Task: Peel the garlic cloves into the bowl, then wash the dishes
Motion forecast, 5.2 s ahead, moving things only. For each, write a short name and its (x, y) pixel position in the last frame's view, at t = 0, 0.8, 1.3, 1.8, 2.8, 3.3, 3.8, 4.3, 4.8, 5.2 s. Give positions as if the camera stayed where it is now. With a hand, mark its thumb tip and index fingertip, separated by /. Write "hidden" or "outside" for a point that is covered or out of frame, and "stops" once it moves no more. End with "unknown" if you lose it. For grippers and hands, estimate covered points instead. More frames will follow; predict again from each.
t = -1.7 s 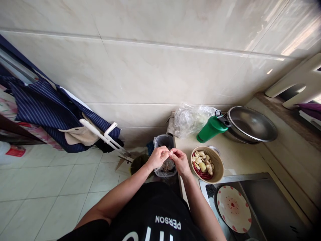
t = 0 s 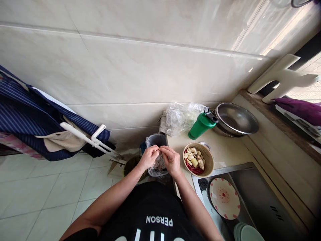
garlic clove: (160, 149) (168, 147) (164, 152) (163, 150) (164, 150) (163, 150) (161, 150) (162, 151) (161, 151) (166, 149)
right hand: (162, 153)/(159, 150) (168, 148)/(170, 145) (166, 150)/(166, 148) (164, 151)/(165, 149) (167, 151)/(166, 148) (165, 150)/(164, 151) (164, 150)/(162, 151) (165, 151)/(162, 153) (162, 152)/(163, 151) (169, 147)/(168, 145)

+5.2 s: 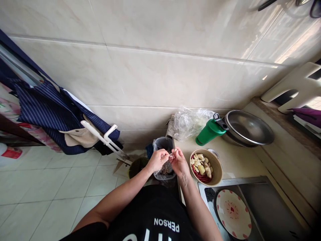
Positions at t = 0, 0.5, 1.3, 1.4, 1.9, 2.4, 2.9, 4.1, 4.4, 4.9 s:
left hand: (169, 155)/(168, 161) (170, 154)/(170, 158) (168, 153)/(169, 159) (168, 154)/(169, 159) (169, 152)/(169, 155) (171, 154)/(171, 159) (169, 153)/(170, 157) (169, 152)/(168, 151) (169, 152)/(168, 151) (170, 155)/(167, 155)
right hand: (176, 151)/(176, 149) (174, 154)/(172, 152) (174, 152)/(172, 151) (175, 152)/(173, 151) (174, 154)/(174, 152) (172, 155)/(171, 154) (173, 154)/(173, 153) (170, 155)/(169, 151) (169, 154)/(168, 153) (168, 156)/(167, 154)

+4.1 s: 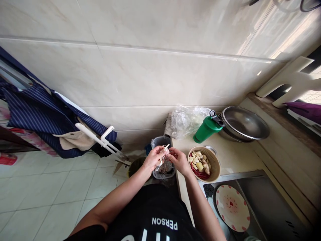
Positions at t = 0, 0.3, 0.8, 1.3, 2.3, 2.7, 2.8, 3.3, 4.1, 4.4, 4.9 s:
left hand: (167, 151)/(165, 150) (166, 151)/(166, 150) (167, 154)/(165, 154) (166, 150)/(162, 152) (166, 151)/(164, 157) (166, 150)/(165, 156) (166, 150)/(167, 155) (165, 151)/(165, 157) (164, 152)/(164, 157) (167, 149)/(168, 157) (163, 149)/(164, 156)
right hand: (168, 154)/(167, 150) (166, 153)/(166, 152) (166, 155)/(165, 153) (168, 151)/(168, 152) (166, 152)/(164, 152) (166, 152)/(163, 151) (166, 151)/(163, 150) (168, 150)/(163, 152) (168, 149)/(167, 154) stops

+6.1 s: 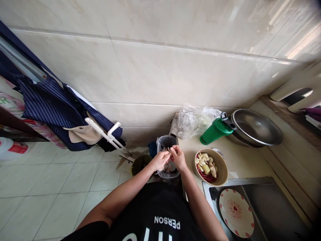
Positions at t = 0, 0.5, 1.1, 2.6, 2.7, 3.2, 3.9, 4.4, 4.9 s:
garlic clove: (170, 151) (170, 152) (170, 151) (173, 148) (173, 148) (171, 152) (170, 152) (179, 148) (172, 150)
right hand: (171, 148)/(171, 151) (172, 152)/(169, 151) (171, 152)/(168, 152) (175, 147)/(174, 147) (173, 149)/(172, 149) (172, 152)/(170, 151) (172, 154)/(171, 152) (180, 148)/(179, 146) (175, 151)/(173, 149)

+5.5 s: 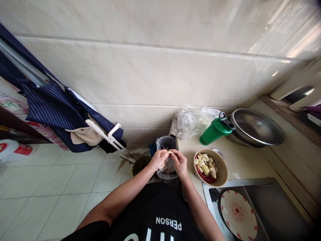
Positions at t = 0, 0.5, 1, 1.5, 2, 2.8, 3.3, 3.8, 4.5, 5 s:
garlic clove: (170, 152) (172, 153) (177, 155) (172, 154) (171, 153) (172, 153) (173, 152) (175, 153) (204, 157) hidden
right hand: (172, 154)/(170, 151) (175, 153)/(175, 152) (177, 153)/(177, 152) (175, 155)/(174, 152) (173, 155)/(171, 154) (175, 153)/(173, 152) (177, 153)/(175, 149) (176, 154)/(178, 149) (206, 158)/(205, 158) (180, 153)/(178, 150)

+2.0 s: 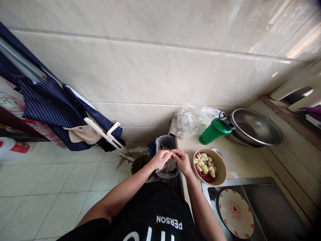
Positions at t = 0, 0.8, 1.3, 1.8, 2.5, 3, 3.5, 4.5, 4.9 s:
partial garlic bulb: hidden hidden hidden hidden (161, 160) (162, 159) (161, 163) stops
garlic clove: (171, 153) (171, 153) (172, 152) (174, 152) (203, 157) hidden hidden hidden hidden
right hand: (173, 154)/(170, 153) (174, 152)/(173, 151) (176, 152)/(174, 149) (175, 154)/(177, 149) (205, 157)/(204, 158) (180, 152)/(177, 149) (170, 154)/(170, 153) (170, 156)/(166, 155) (169, 155)/(166, 153)

